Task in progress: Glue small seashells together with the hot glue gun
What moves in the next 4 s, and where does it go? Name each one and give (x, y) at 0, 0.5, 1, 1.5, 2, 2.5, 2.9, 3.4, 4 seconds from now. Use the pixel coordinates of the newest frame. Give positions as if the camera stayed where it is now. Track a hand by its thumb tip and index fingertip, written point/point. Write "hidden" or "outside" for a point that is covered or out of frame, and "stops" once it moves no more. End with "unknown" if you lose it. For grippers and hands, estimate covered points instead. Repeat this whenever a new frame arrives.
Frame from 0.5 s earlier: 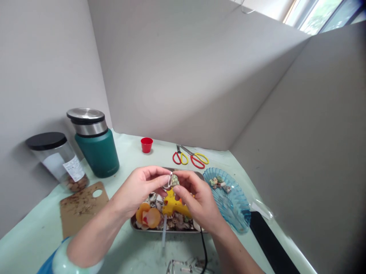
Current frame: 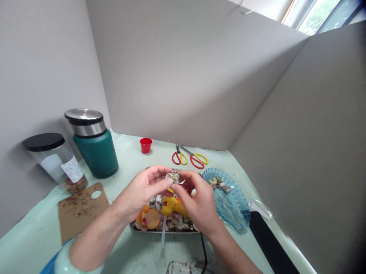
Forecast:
left hand: (173, 179)/(173, 174) (174, 181)/(174, 169) (173, 188)/(177, 169) (175, 193)/(181, 173) (177, 188)/(178, 175) (176, 188)/(180, 175) (175, 184)/(178, 176) (175, 184)/(177, 178) (174, 180)/(176, 176)
right hand: (174, 185)/(176, 177) (177, 185)/(177, 176) (182, 185)/(175, 185) (184, 186)/(181, 190) (186, 178)/(183, 179) (177, 191)/(179, 173) (180, 190)/(176, 174) (178, 192)/(173, 176) (178, 189)/(177, 170)

